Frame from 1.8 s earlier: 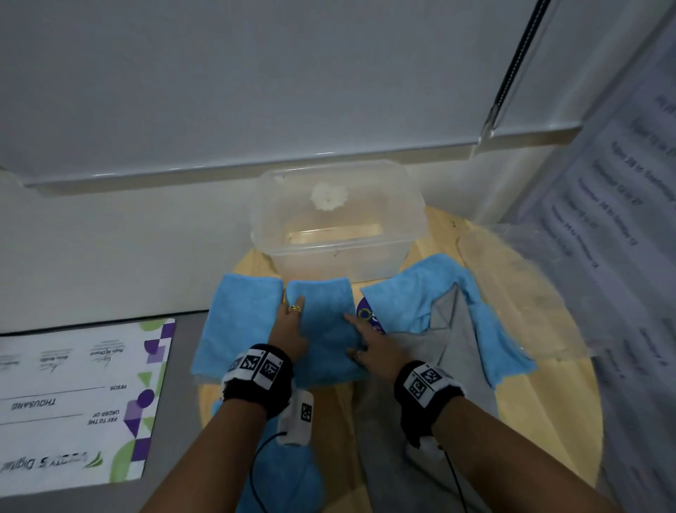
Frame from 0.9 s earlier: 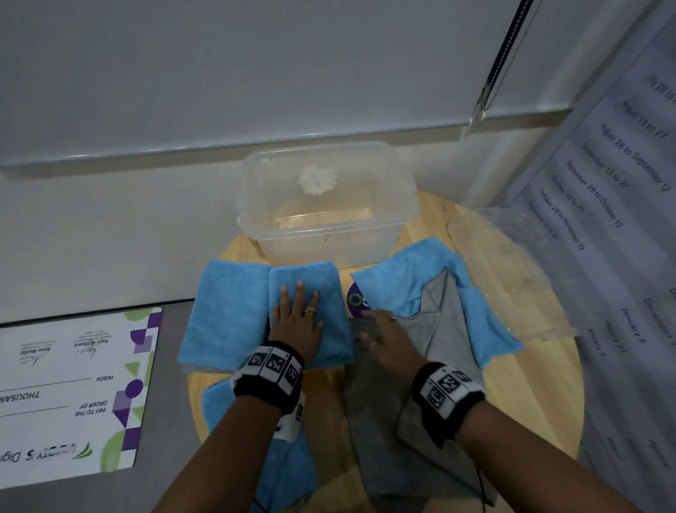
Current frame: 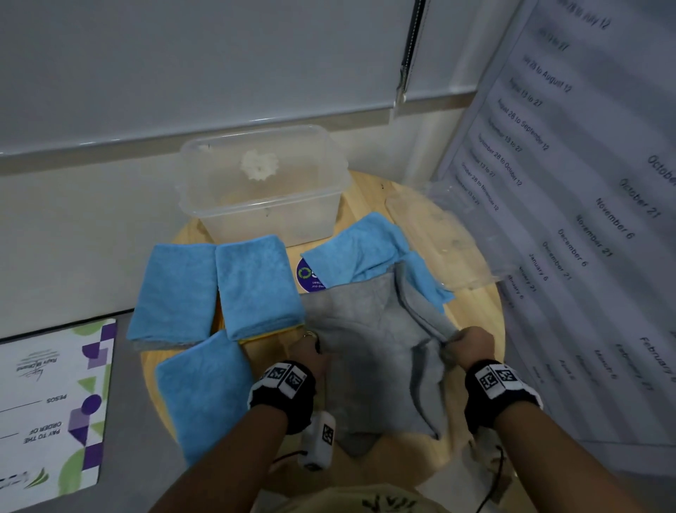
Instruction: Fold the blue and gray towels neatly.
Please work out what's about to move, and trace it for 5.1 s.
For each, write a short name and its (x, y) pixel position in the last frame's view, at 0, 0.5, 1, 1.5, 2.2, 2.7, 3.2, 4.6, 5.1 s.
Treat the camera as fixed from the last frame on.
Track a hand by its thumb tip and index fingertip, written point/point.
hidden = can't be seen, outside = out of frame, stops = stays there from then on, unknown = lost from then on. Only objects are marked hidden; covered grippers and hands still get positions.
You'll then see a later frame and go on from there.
gray towel: (375, 354) (412, 369) (457, 365) (452, 304) (500, 236) (451, 343) (449, 329) (452, 312) (447, 326)
left hand: (327, 355)/(321, 358) (329, 371)/(310, 349) (326, 314)/(331, 287) (270, 230)/(273, 220) (326, 196)/(315, 185) (318, 338)/(319, 331) (316, 339)/(310, 346) (369, 364)/(348, 329) (335, 344)/(322, 343)
right hand: (446, 348)/(454, 354) (433, 345)/(443, 335) (509, 315)/(501, 318) (508, 254)/(505, 248) (575, 245)/(590, 243) (495, 381)/(504, 396) (454, 354)/(463, 343) (406, 376)/(421, 341) (405, 371)/(424, 337)

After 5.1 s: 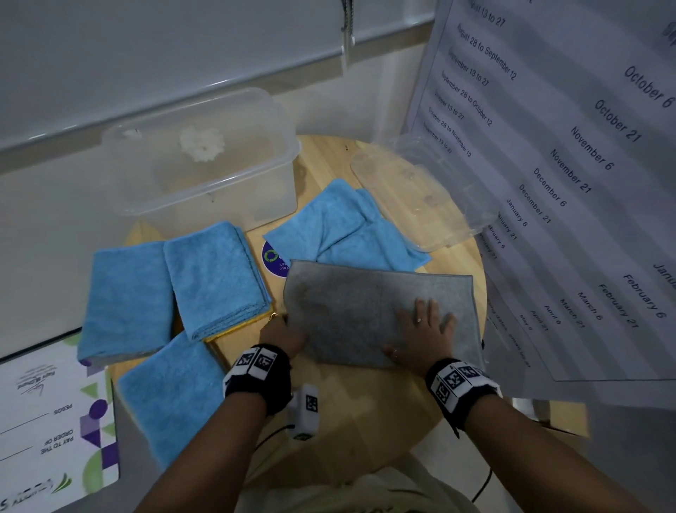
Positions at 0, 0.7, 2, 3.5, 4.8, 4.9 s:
gray towel: (378, 315) (393, 305) (370, 303) (274, 246) (226, 286) (226, 286)
blue towel: (343, 233) (343, 233) (343, 233) (343, 233) (331, 254) (329, 259)
left hand: (308, 326)/(297, 326) (393, 350)/(395, 339) (359, 319)/(352, 318) (240, 234)/(201, 209) unknown
right hand: (384, 343)/(401, 304) (397, 301)/(400, 292) (359, 356)/(359, 343) (295, 276)/(307, 225) (378, 261)/(384, 257) (374, 285)/(388, 284)

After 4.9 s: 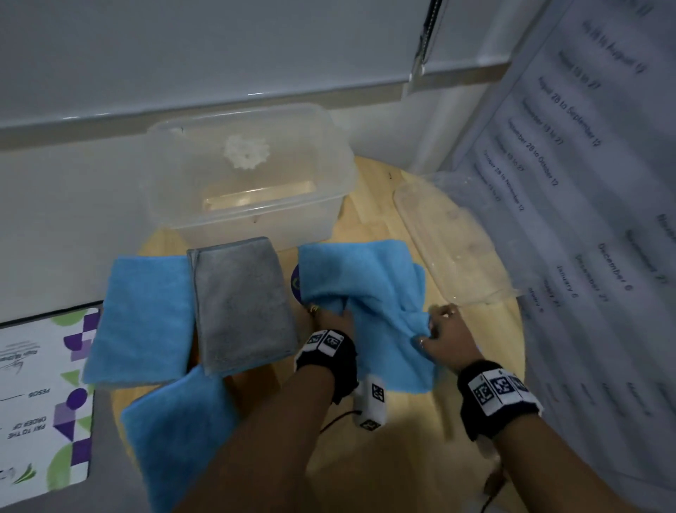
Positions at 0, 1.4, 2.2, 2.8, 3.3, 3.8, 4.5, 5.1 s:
blue towel: (372, 307) (409, 311) (391, 331) (422, 323) (422, 314) (467, 399) (419, 385) (419, 386)
left hand: (346, 313)/(321, 310) (277, 198)/(277, 181) (202, 168)/(202, 147) (234, 209)/(224, 173) (242, 204)/(245, 193) (296, 293)/(297, 312) (359, 413)/(347, 375) (328, 387)/(314, 383)
right hand: (414, 341)/(426, 340) (503, 313)/(484, 286) (552, 345)/(558, 253) (570, 266)/(578, 263) (546, 286)/(564, 258) (634, 371)/(615, 371) (436, 416)/(455, 380) (419, 382)/(433, 357)

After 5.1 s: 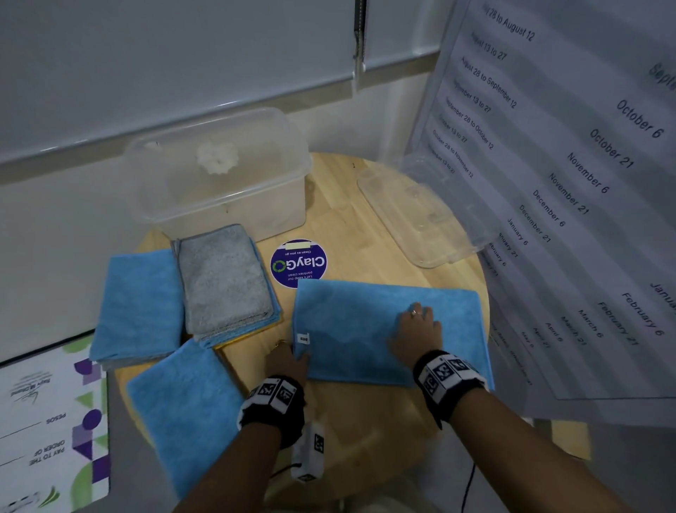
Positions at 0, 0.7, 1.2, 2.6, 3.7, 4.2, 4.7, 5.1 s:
blue towel: (386, 332) (383, 332) (386, 333) (388, 325) (394, 321) (390, 317) stops
left hand: (309, 349)/(298, 350) (309, 353)/(279, 339) (302, 352)/(285, 337) (291, 343)/(294, 341) (302, 348)/(293, 349) (300, 346)/(293, 345) (307, 346)/(300, 350) (375, 347)/(379, 340)
right hand: (391, 334)/(403, 313) (413, 325)/(421, 310) (470, 373)/(477, 372) (475, 372)/(473, 366) (305, 320)/(313, 276) (311, 281)/(324, 260) (296, 275)/(312, 282) (368, 272)/(381, 281)

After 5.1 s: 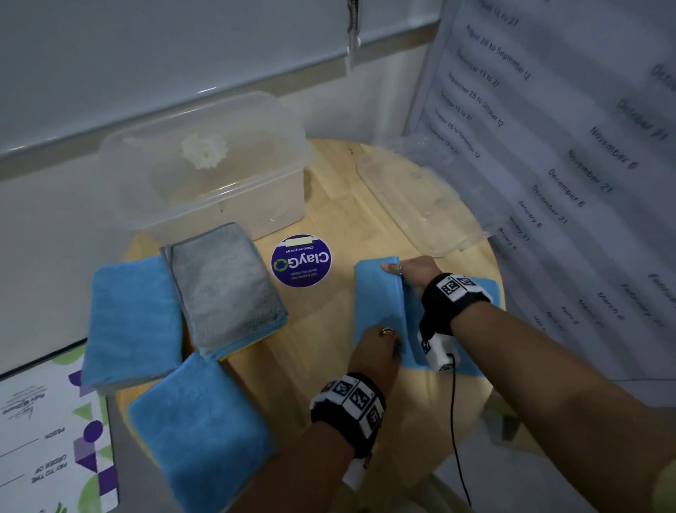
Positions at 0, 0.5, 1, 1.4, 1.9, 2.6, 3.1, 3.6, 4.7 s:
blue towel: (407, 312) (427, 315) (430, 318) (429, 320) (430, 319) (436, 321) (414, 305) (402, 305) (390, 293)
left hand: (393, 347)/(396, 339) (413, 374)/(414, 382) (418, 362)/(425, 370) (388, 319)/(396, 307) (398, 360)/(389, 302) (393, 364)/(409, 299) (418, 277)/(394, 270) (373, 277)/(369, 289) (357, 248)/(355, 259)
right hand: (378, 266)/(392, 274) (418, 268)/(430, 283) (421, 273)/(434, 279) (419, 273)/(417, 258) (443, 302)/(471, 280) (478, 358)/(492, 362) (412, 347)/(402, 332) (388, 355)/(379, 344) (400, 295)/(388, 289)

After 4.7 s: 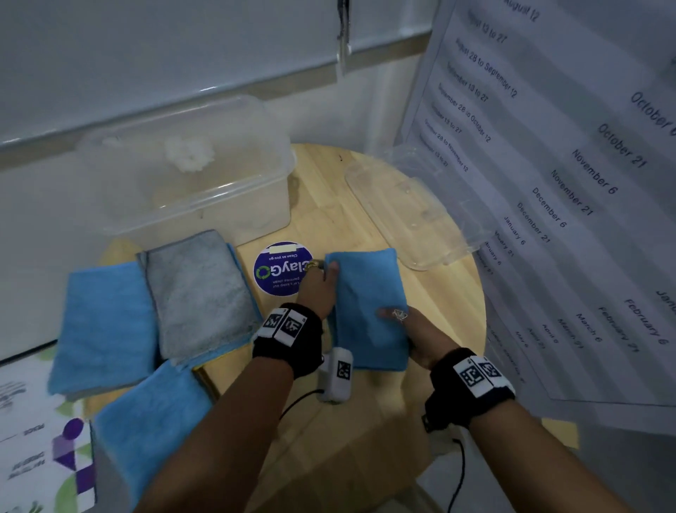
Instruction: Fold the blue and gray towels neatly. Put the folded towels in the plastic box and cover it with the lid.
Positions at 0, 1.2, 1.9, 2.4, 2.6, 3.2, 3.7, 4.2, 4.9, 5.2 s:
blue towel: (367, 307) (173, 436) (106, 455) (239, 193) (278, 154) (363, 121) (355, 136) (307, 209) (306, 266) (308, 271)
blue towel: (151, 423) hidden (104, 485) (240, 214) (278, 175) (359, 142) (351, 156) (307, 224) (310, 279) (312, 284)
clear plastic box: (188, 172) (188, 172) (188, 172) (169, 180) (183, 172) (282, 173) (306, 212) (330, 246) (342, 233) (340, 236)
left hand: (335, 260)/(333, 270) (154, 449)/(148, 453) outside/(103, 445) (124, 227)/(109, 227) (121, 227)/(120, 225) (224, 199)/(185, 160) (233, 230)/(205, 171) (280, 301)/(262, 265) (249, 247)/(264, 220) (250, 249)/(262, 227)
right hand: (375, 311)/(365, 303) (160, 437)/(187, 411) (125, 455)/(104, 438) (226, 227)/(238, 197) (272, 182)/(287, 148) (352, 144)/(363, 132) (349, 158)/(375, 136) (317, 222)/(305, 210) (304, 280)/(316, 280) (294, 277)/(316, 235)

